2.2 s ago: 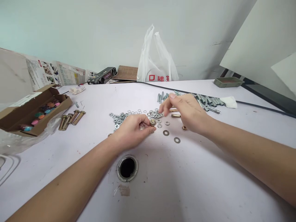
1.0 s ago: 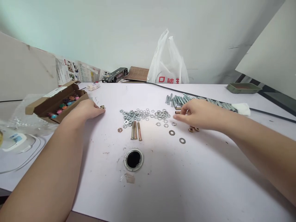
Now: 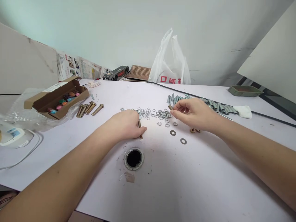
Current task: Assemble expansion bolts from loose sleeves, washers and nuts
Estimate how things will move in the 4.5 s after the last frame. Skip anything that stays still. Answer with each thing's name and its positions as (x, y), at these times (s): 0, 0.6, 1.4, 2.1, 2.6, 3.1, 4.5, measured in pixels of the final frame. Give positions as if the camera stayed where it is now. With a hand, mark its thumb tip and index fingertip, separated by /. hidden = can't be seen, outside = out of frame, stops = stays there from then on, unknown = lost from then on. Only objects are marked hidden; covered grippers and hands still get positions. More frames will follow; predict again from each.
brass bolt: (140, 128) (153, 131) (154, 121) (155, 124) stops
brass sleeve: (172, 109) (166, 112) (154, 118) (155, 125) hidden hidden hidden
large flat washer: (173, 133) (173, 133) (173, 133) (160, 117) (154, 125) stops
brass hex nut: (192, 131) (192, 131) (192, 131) (192, 131) (192, 131) (188, 129) (155, 125)
left hand: (145, 130)/(133, 134) (148, 138)/(143, 139) (152, 130)/(153, 130) (159, 131)/(153, 134) (157, 132)/(154, 133) (158, 132)/(154, 134) (160, 135)/(157, 136)
right hand: (173, 113)/(176, 116) (165, 113)/(164, 118) (173, 123)/(175, 124) (161, 116)/(172, 125) (185, 122)/(194, 121) (191, 130)/(192, 130) (178, 95)/(188, 126)

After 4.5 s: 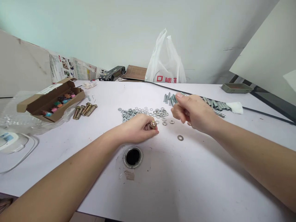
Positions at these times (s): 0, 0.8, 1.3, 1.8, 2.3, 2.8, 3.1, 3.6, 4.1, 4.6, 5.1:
brass bolt: (153, 125) (105, 113) (95, 112) stops
brass bolt: hidden (133, 129) (131, 131) (130, 130) (158, 121) (159, 122) (162, 123) (161, 125) (171, 128) (165, 126) (166, 126)
large flat washer: (180, 138) (180, 138) (181, 133) (181, 119) (164, 119) (164, 116) (167, 110) hidden hidden hidden hidden
brass hex nut: (153, 123) (108, 109) hidden hidden hidden hidden hidden hidden hidden hidden hidden
left hand: (159, 133)/(155, 134) (111, 113)/(100, 118) (140, 128)/(129, 134) (130, 132)/(126, 135) (159, 127)/(159, 128) (158, 128)/(159, 130) (160, 129)/(161, 128) (163, 131)/(164, 129) (171, 135)/(169, 134) (168, 134)/(164, 138) (167, 134)/(165, 137)
right hand: (174, 94)/(184, 123) (177, 134)/(184, 133) (183, 134)/(191, 133) (184, 121)/(194, 120) (162, 120)/(173, 125) (163, 118)/(174, 125) (165, 110)/(176, 119) (189, 108)/(188, 109) (185, 112)/(187, 113) (186, 117)/(187, 119) (189, 113)/(183, 114)

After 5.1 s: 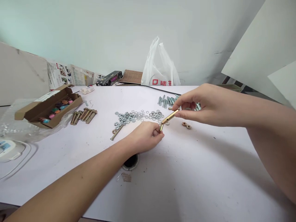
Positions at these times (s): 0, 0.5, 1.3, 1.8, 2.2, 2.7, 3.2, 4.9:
brass bolt: (161, 128) (160, 129) (158, 127) (156, 125) (154, 123) (153, 124) (154, 122) hidden
brass sleeve: (170, 117) (161, 127) (158, 127) (157, 126) (154, 124) (154, 124) (154, 123) hidden
brass hex nut: (184, 124) (184, 124) (184, 124) (184, 124) (174, 116) (154, 118) (155, 118) hidden
left hand: (162, 135)/(160, 138) (162, 136)/(158, 139) (163, 133)/(155, 138) (161, 131)/(149, 136) (159, 128)/(148, 133) (158, 129)/(150, 134) (159, 128)/(150, 133) (119, 121)/(108, 125)
right hand: (179, 115)/(175, 115) (164, 119)/(158, 107) (158, 122)/(157, 127) (179, 120)/(185, 118) (174, 120)/(176, 120) (158, 122)/(154, 121) (160, 110)/(176, 122) (187, 123)/(188, 123)

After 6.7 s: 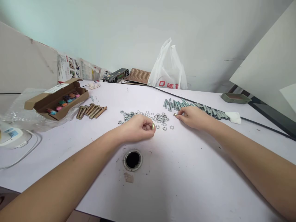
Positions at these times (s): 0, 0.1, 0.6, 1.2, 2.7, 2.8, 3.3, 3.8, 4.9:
brass sleeve: (177, 115) (174, 114) (156, 114) (155, 119) (155, 127) (156, 128) (155, 128) hidden (155, 128)
left hand: (155, 132)/(152, 136) (156, 132)/(153, 136) (154, 133)/(150, 134) (156, 133)/(148, 133) (159, 134)/(146, 134) (159, 134)/(146, 135) (158, 135)/(149, 137) stops
right hand: (178, 117)/(180, 118) (172, 116)/(175, 119) (157, 110)/(156, 116) (158, 116)/(154, 119) (155, 122)/(155, 131) (155, 122)/(154, 132) (158, 125)/(151, 120) (157, 128)/(154, 124) (159, 125)/(157, 119)

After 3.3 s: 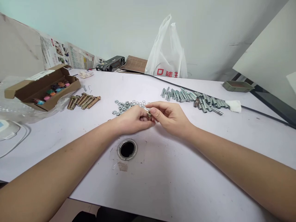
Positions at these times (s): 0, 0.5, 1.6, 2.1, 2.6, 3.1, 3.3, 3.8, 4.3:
brass bolt: (149, 117) (150, 116) (150, 115) (149, 113) (142, 108) (148, 113) stops
brass hex nut: (148, 112) (149, 112) hidden hidden (133, 132) (149, 108) stops
left hand: (153, 124)/(143, 126) (155, 125)/(143, 126) (153, 123)/(143, 126) (154, 120)/(150, 122) (148, 112)/(142, 116) (152, 115)/(139, 119) (153, 116)/(140, 119) (151, 118)/(140, 121) (155, 118)/(147, 122)
right hand: (151, 112)/(145, 108) (151, 116)/(148, 113) (153, 113)/(151, 107) (145, 139)/(145, 136) (134, 135)/(138, 135) (150, 111)/(148, 106) (150, 111)/(147, 107) (148, 115)/(149, 106) (164, 98)/(160, 119)

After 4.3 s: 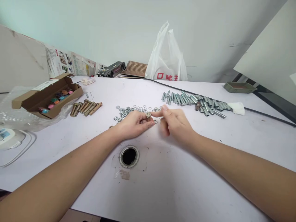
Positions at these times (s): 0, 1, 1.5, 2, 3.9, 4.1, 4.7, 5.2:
brass bolt: (148, 118) (130, 101) hidden hidden hidden hidden hidden hidden
brass sleeve: (148, 119) (130, 102) hidden hidden hidden hidden hidden hidden
brass hex nut: (148, 114) (131, 97) hidden hidden hidden hidden hidden hidden
silver bolt: hidden hidden hidden hidden (179, 86) (156, 103) (147, 116) (147, 118)
short dark sleeve: (197, 107) (197, 107) (197, 107) (197, 107) (197, 107) (197, 108) (195, 112) (161, 117)
left hand: (156, 123)/(148, 128) (137, 106)/(127, 114) (88, 95)/(81, 104) unknown
right hand: (164, 105)/(160, 125) (168, 107)/(172, 132) (163, 113)/(171, 136) (172, 105)/(183, 116) (181, 93)/(189, 102) (160, 113)/(162, 119) (191, 109)/(206, 113) (165, 122)/(169, 122)

